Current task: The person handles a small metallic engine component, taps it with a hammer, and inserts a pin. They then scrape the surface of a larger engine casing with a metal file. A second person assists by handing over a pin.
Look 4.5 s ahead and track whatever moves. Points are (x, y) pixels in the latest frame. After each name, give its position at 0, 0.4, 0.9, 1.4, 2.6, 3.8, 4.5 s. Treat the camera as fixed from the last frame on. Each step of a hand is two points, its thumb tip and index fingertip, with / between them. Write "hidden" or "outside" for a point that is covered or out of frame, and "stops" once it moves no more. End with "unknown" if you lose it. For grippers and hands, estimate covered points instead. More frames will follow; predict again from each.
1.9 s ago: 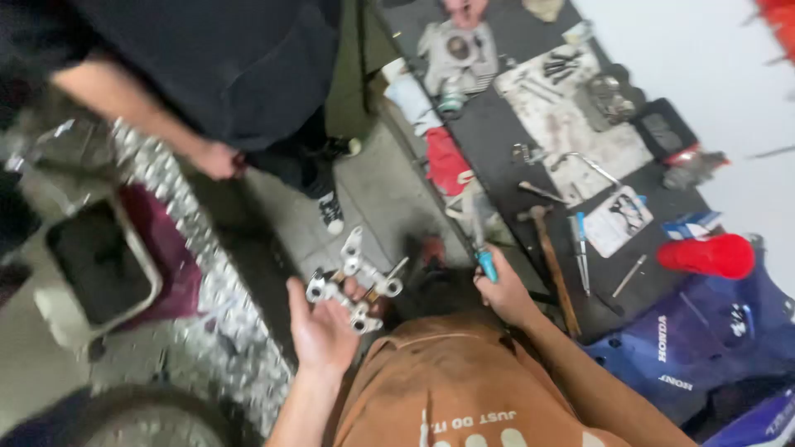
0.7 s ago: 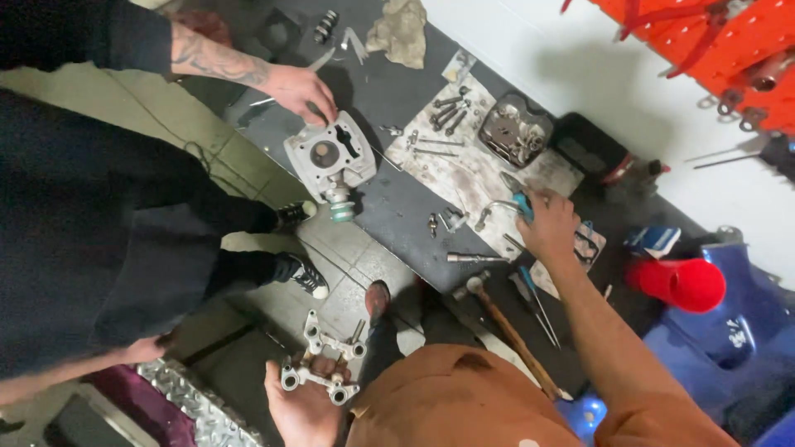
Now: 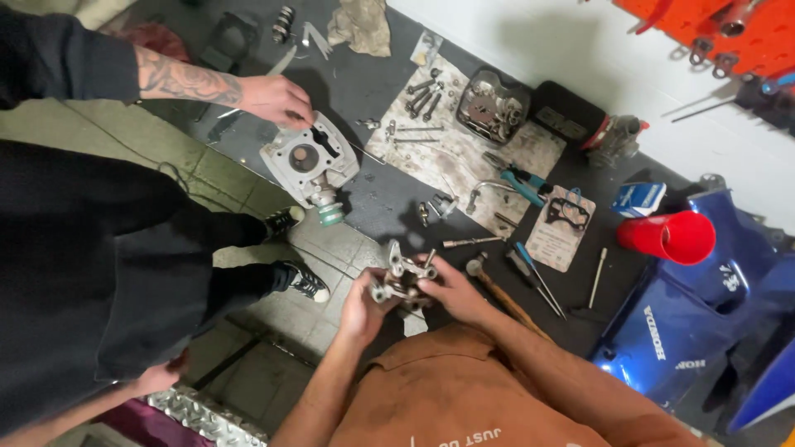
silver rocker arm holder: (402, 278) (403, 253) (397, 239) (387, 243) (357, 369) (353, 371) (369, 363)
small steel rocker arm: (390, 129) (390, 129) (390, 129) (402, 118) (383, 368) (354, 385) (346, 391)
left hand: (362, 274)/(377, 273) (401, 274)/(394, 257) (391, 258)/(384, 240) (394, 270)/(375, 246) (348, 396)/(321, 338) (352, 422)/(280, 357) (369, 401)/(321, 331)
right hand: (420, 282)/(412, 261) (417, 249)/(415, 229) (424, 193)/(412, 184) (413, 120)/(399, 117) (414, 340)/(402, 332) (394, 356)/(396, 351) (387, 355)/(394, 352)

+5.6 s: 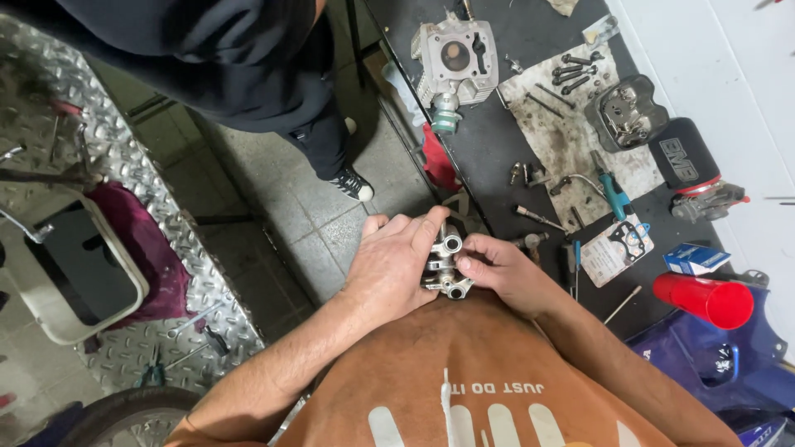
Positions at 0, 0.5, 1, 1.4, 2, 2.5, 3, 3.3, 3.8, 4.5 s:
silver rocker arm holder: (445, 263) (444, 266) (441, 269) (435, 273) (431, 271) (426, 260) (438, 232) (452, 235) (460, 238) (460, 242)
chrome socket with extension bar: (539, 219) (539, 219) (539, 219) (539, 219) (539, 219) (539, 219) (518, 224) (538, 199) (535, 204) hidden
small steel rocker arm: (441, 264) (438, 270) (434, 268) (426, 274) (425, 270) (425, 259) hidden hidden hidden hidden
left hand: (434, 290)/(439, 207) (442, 290)/(446, 219) (430, 293)/(451, 215) (427, 290)/(445, 232) (425, 289)/(426, 234) (416, 284)/(428, 218) (416, 257)/(434, 194) (410, 252)/(445, 206) (419, 246)/(454, 215) (422, 245)/(454, 212)
right hand: (460, 263)/(457, 267) (460, 275)/(459, 273) (446, 274)/(447, 271) (441, 280)/(442, 275) (444, 274)/(440, 270) (450, 264)/(442, 263) (525, 234)/(534, 225) (550, 218)/(547, 211) (551, 248)/(549, 244) (635, 247)/(613, 252)

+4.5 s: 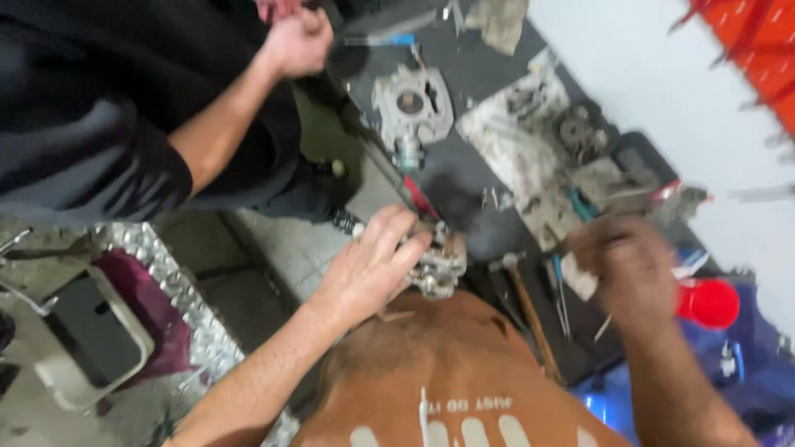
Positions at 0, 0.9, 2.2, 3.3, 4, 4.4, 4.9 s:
silver rocker arm holder: (435, 263) (429, 327) (426, 328) (442, 343) (445, 347) stops
chrome socket with extension bar: hidden (472, 234) (440, 230) (454, 252) (468, 265) stops
wooden-handled ball-peen hammer: (525, 310) hidden (535, 255) (625, 97) (632, 62) (662, 64) (606, 163)
left hand: (401, 271)/(424, 236) (434, 302)/(423, 288) (446, 288)/(453, 290) (460, 314)/(465, 309) (459, 323)/(464, 313) (461, 326)/(461, 317) (460, 326)/(462, 320)
right hand: (598, 246)/(581, 253) (486, 212)/(469, 219) (523, 271)/(535, 252) (621, 125)/(596, 73) (587, 168)/(556, 129) (595, 217)/(557, 162) (633, 197)/(593, 145)

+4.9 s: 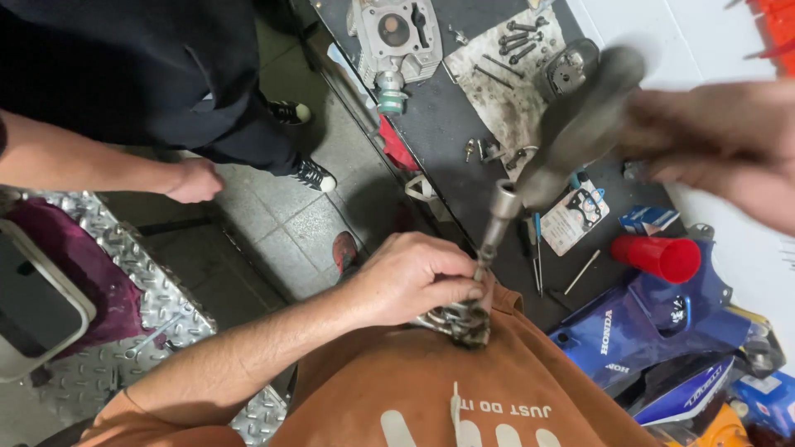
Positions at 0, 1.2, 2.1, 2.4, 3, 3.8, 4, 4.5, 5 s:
silver rocker arm holder: (457, 317) (440, 285) (436, 293) (433, 285) (433, 285) (434, 291) (435, 287) (436, 277) (462, 282)
chrome socket with extension bar: (496, 227) (442, 178) (463, 190) (452, 182) (451, 180) (451, 188) (448, 184) (441, 161) (502, 178)
wooden-handled ball-peen hammer: (646, 127) (537, 270) (611, 48) (581, 32) (558, 43) (571, 89) (578, 31) (526, 255) (531, 272)
left hand: (474, 294)/(474, 287) (450, 231)/(453, 238) (465, 252)/(465, 249) (459, 246)/(460, 245) (457, 249)/(458, 249) (459, 246)/(460, 247) (459, 245)/(460, 246) (444, 214)/(445, 223) (486, 230)/(483, 237)
right hand: (670, 166)/(639, 103) (504, 275)/(502, 251) (567, 81)/(567, 45) (532, 64)/(533, 37) (522, 83)/(517, 62) (517, 117)/(500, 74) (544, 49)/(547, 19) (505, 253)/(516, 231) (503, 248)/(519, 230)

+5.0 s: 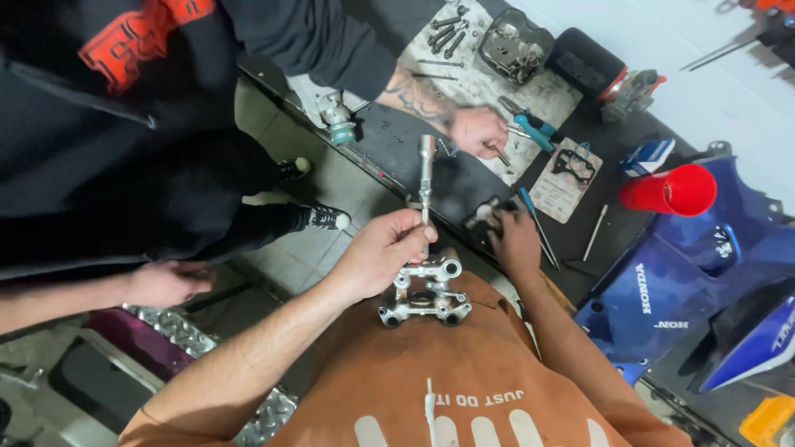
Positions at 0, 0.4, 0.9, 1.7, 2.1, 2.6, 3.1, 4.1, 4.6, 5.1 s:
silver rocker arm holder: (424, 292) (433, 289) (394, 298) (397, 290) (376, 299) (346, 280) (359, 292) (358, 285) (359, 277) (401, 303)
chrome socket with extension bar: (426, 184) (454, 178) (470, 205) hidden hidden hidden hidden hidden hidden (418, 243)
wooden-handled ball-peen hammer: (519, 252) hidden hidden hidden hidden (415, 303) stops
small steel rocker arm: hidden hidden hidden hidden (290, 210) (368, 201) (369, 292) (355, 290) (343, 260) hidden
left hand: (429, 236)/(431, 243) (442, 240)/(442, 244) (359, 255)/(371, 246) (351, 288)/(369, 278) (328, 294)/(346, 287) (300, 285)/(314, 283) (351, 286)/(353, 267) (349, 281)/(349, 255) (338, 277)/(344, 252) (403, 346)/(387, 314)
right hand: (490, 236)/(499, 214) (444, 167)/(423, 165) (476, 219)/(471, 209) (415, 201)/(409, 196) (305, 229)/(279, 196) (381, 195)/(374, 185) (387, 296)/(381, 282) (362, 283)/(352, 278) (352, 243)/(343, 242) (405, 171)/(392, 181)

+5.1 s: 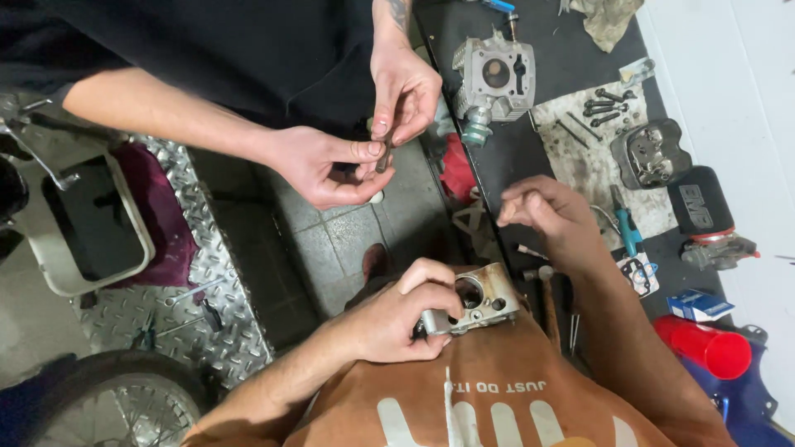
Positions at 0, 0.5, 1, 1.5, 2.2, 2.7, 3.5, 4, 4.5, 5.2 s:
silver rocker arm holder: (470, 302) (470, 299) (451, 295) (451, 294) (451, 301) (451, 294) (450, 283) (447, 281) (444, 282) (440, 282)
short steel pin: hidden hidden (403, 154) (470, 263) (448, 269) (431, 273) (432, 254) (429, 249) (424, 253) hidden
left hand: (446, 338)/(456, 303) (446, 339)/(455, 261) (432, 332)/(430, 250) (434, 329)/(430, 246) (434, 326)/(430, 236) (431, 323)/(420, 229) (431, 302)/(422, 210) (420, 296)/(413, 224) (435, 297)/(431, 244) (427, 301)/(421, 238)
right hand: (534, 193)/(511, 194) (459, 178)/(447, 146) (418, 164)/(401, 143) (482, 285)/(477, 254) (444, 293)/(432, 275) (443, 280)/(435, 268) (431, 247)/(426, 241) (427, 237)/(425, 240) (422, 243)/(426, 245) (418, 251)/(418, 247)

